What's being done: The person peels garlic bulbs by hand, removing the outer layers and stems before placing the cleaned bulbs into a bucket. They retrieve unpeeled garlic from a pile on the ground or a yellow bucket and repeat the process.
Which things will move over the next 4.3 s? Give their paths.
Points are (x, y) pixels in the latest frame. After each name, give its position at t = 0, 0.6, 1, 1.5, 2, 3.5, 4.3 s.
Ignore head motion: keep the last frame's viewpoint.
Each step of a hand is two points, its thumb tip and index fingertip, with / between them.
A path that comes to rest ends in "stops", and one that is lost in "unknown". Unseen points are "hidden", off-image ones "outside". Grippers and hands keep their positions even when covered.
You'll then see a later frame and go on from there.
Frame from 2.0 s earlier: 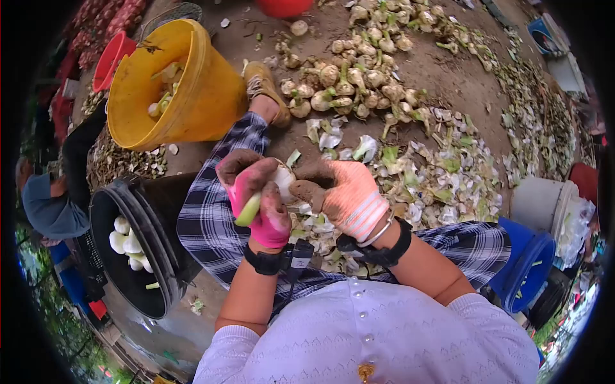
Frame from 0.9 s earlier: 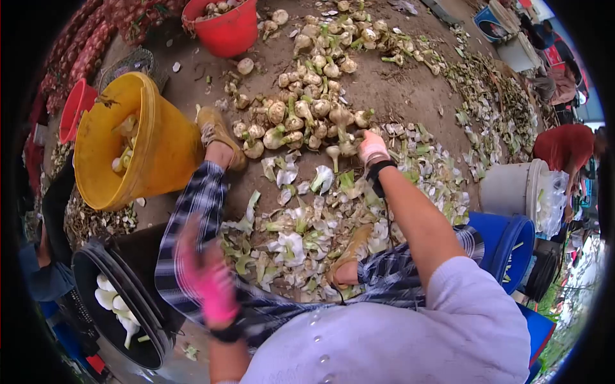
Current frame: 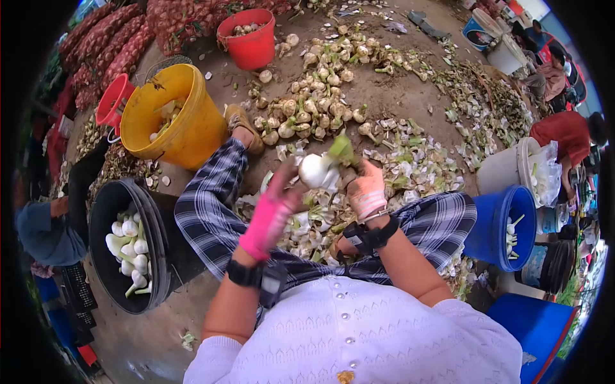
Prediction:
garlic bulb: (314, 170) (291, 187) (290, 184) hidden hidden hidden hidden
garlic bulb: (365, 129) (365, 129) (365, 129) (336, 133) (294, 140) (288, 183) (274, 132)
left hand: (303, 187)/(292, 161) (296, 183)/(287, 163) (271, 172)/(290, 164) (240, 111)/(234, 104) (297, 141)/(277, 110) (271, 167)/(280, 160) (240, 142)/(252, 137)
right hand: (337, 173)/(330, 162) (310, 188)/(311, 173) (329, 175)/(318, 164) (359, 140)/(362, 139) (316, 146)/(316, 141) (332, 174)/(321, 158) (301, 190)/(307, 185)

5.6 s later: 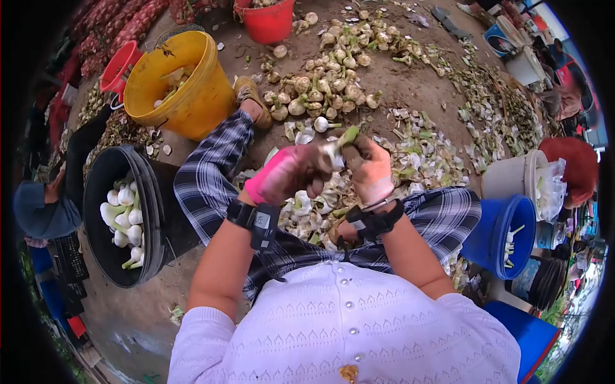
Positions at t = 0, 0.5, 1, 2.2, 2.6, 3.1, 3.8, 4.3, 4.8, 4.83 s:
garlic bulb: (331, 157) (280, 163) (256, 8) hidden hidden hidden hidden hidden hidden hidden
garlic bulb: hidden hidden hidden (316, 84) (320, 149) (313, 141) (299, 176) (247, 152) hidden hidden
left hand: (321, 156)/(333, 154) (267, 141)/(290, 146) (236, 3)/(261, 8) (241, 118)/(235, 96) (326, 163)/(312, 131) (300, 149)/(304, 144) (302, 174)/(304, 136) (229, 140)/(249, 132) (227, 103)/(238, 98) (246, 105)/(254, 101)
right hand: (344, 147)/(339, 137) (357, 142)/(351, 139) (329, 144)/(338, 134) (337, 79)/(328, 69) (340, 128)/(331, 117) (337, 146)/(334, 140) (322, 166)/(320, 137) (366, 153)/(337, 143) (336, 106)/(342, 97) (335, 106)/(342, 97)

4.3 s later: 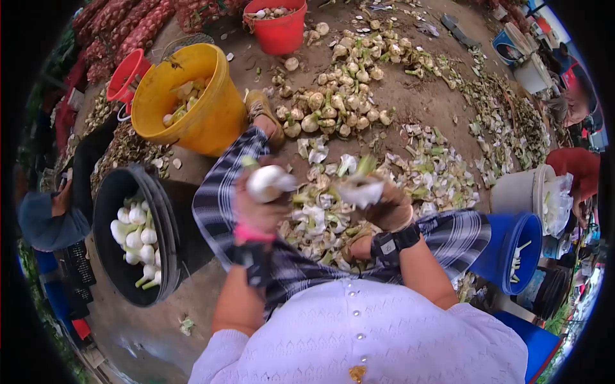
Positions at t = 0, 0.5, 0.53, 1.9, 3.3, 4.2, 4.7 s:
garlic bulb: hidden hidden hidden (321, 199) (315, 204) (310, 201) (346, 170)
left hand: (247, 170)/(267, 162) (243, 129)/(254, 124) (263, 132)/(271, 126) (340, 206)/(320, 175) (307, 195)/(314, 182) (292, 180)/(305, 179) (264, 122)/(295, 115)
right hand: (387, 189)/(357, 175) (350, 123)/(355, 113) (348, 123)/(356, 113) (335, 220)/(332, 205) (331, 202)/(334, 194) (345, 197)/(344, 175) (337, 189)/(331, 176)

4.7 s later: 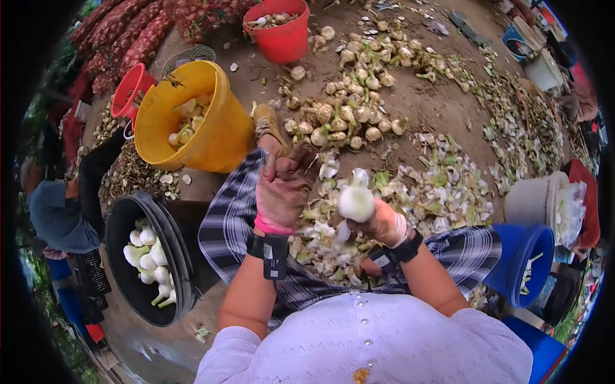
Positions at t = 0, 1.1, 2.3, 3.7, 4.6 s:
garlic bulb: (356, 203) (199, 75) hidden hidden hidden
garlic bulb: hidden hidden (342, 233) (154, 260) hidden
left hand: (266, 157)/(299, 149) (195, 102)/(226, 92) (348, 254)/(334, 207) (153, 250)/(146, 236) (345, 221)/(320, 186)
right hand: (345, 223)/(339, 209) (377, 154)/(377, 153) (377, 221)/(366, 208) (371, 188)/(366, 164) (341, 197)/(340, 182)

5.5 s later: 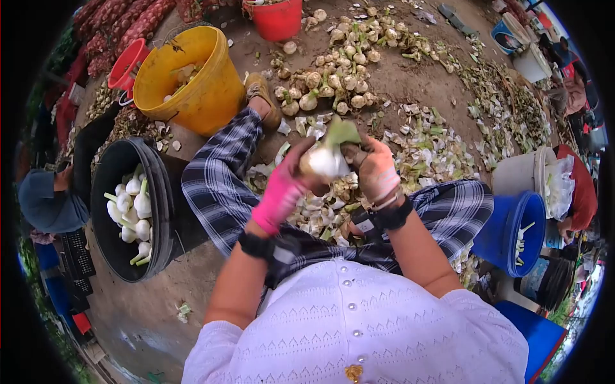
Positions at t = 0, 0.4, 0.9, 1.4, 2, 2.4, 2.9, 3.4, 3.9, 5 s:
garlic bulb: (322, 161) (313, 174) (299, 167) (292, 167) (299, 159) (295, 162) (288, 162) hidden hidden hidden
garlic bulb: hidden hidden hidden hidden hidden hidden hidden hidden (268, 101) (302, 176)
left hand: (318, 171)/(314, 140) (311, 168)/(313, 149) (294, 154)/(291, 139) (270, 147)/(293, 134) (282, 148)/(302, 150) (278, 154)/(291, 148) (275, 159)/(278, 138) (128, 135)/(127, 117) (279, 112)/(255, 93) (282, 147)/(308, 151)
right hand: (343, 149)/(338, 135) (346, 149)/(340, 140) (331, 157)/(335, 147) (331, 153)/(326, 138) (313, 182)/(315, 174) (317, 163)/(323, 150) (307, 160)/(303, 149) (297, 105)/(302, 91) (285, 89)/(285, 67) (369, 141)/(366, 136)

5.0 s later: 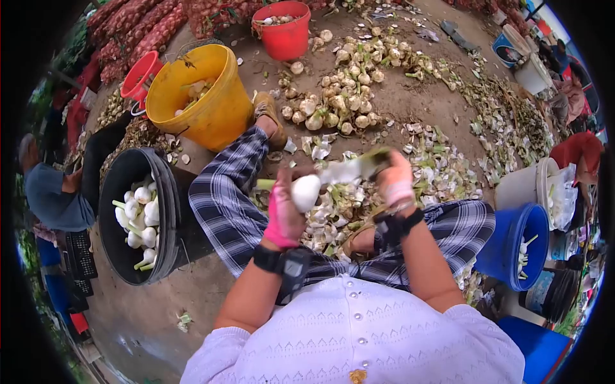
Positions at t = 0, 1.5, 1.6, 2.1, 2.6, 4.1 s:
garlic bulb: (305, 192) (281, 172) (281, 162) (139, 167) hidden hidden
garlic bulb: hidden hidden hidden hidden (306, 133) (311, 187)
left hand: (285, 164)/(311, 168) (270, 160)/(276, 159) (267, 156)/(270, 154) (131, 169)/(127, 159) (321, 147)/(300, 114) (279, 170)/(306, 170)
right hand: (370, 159)/(366, 155) (293, 187)/(298, 148) (293, 181)/(295, 158) (328, 120)/(333, 105) (318, 112)/(317, 106) (343, 177)/(331, 169)

